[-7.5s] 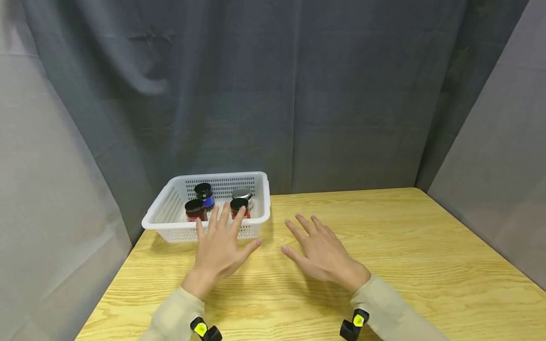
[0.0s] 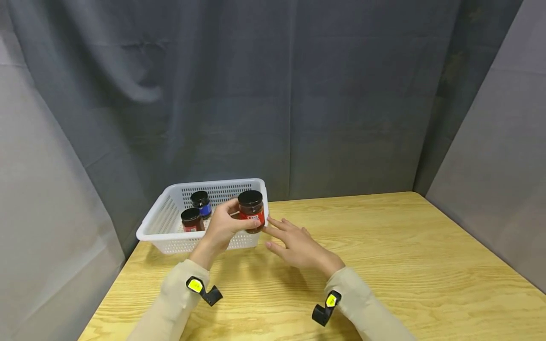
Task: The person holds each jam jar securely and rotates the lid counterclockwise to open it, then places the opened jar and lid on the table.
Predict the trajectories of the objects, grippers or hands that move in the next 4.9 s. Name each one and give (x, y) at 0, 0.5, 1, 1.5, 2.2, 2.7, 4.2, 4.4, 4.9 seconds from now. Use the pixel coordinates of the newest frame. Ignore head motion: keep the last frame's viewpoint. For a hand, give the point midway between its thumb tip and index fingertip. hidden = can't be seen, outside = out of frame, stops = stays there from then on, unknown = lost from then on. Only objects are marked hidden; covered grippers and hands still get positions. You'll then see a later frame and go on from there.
red-labeled glass jam jar: (253, 216) (260, 222) (269, 228) (271, 231) (274, 234) (271, 235) stops
black jar lid with white underside: (250, 198) (260, 204) (271, 210) (276, 212) (284, 218) (284, 222) stops
left hand: (265, 212) (272, 216) (280, 224) (283, 226) (292, 234) (289, 237) stops
right hand: (271, 233) (288, 216) (297, 199) (290, 201) (284, 215) (283, 221) (282, 225) stops

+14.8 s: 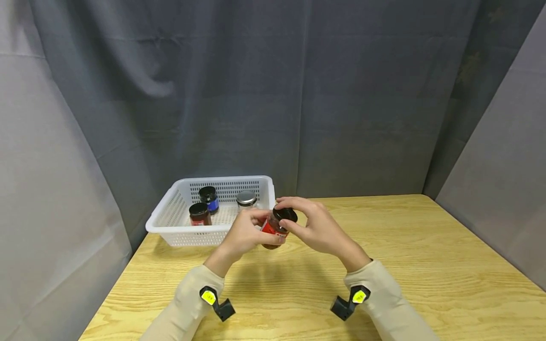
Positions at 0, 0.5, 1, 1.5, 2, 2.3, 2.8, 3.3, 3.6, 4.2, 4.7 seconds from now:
black jar lid with white underside: (285, 214) (284, 213) (283, 213) (284, 213) (284, 214) (284, 215) (286, 215) (291, 218) (295, 217) (296, 216) (297, 207)
right hand: (287, 215) (286, 216) (285, 217) (284, 213) (285, 216) (283, 217) (285, 215) (290, 216) (294, 220) (296, 218) (297, 209)

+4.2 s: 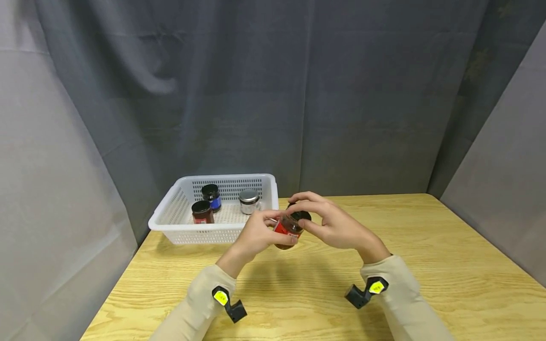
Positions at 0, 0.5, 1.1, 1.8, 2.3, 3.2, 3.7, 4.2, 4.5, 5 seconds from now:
red-labeled glass jam jar: (288, 232) (287, 226) (287, 224) (291, 222) (291, 222) (307, 222) (308, 220) (302, 218) (301, 216) (297, 215)
black jar lid with white underside: (299, 214) (301, 205) (304, 203) (309, 205) (313, 207) (329, 212) (338, 222) (333, 223) stops
left hand: (303, 226) (301, 222) (300, 220) (303, 220) (305, 221) (320, 221) (321, 219) (314, 217) (313, 216) (307, 214)
right hand: (299, 217) (300, 207) (305, 204) (316, 204) (322, 210) (338, 216) (344, 228) (341, 229) (337, 226) (335, 226)

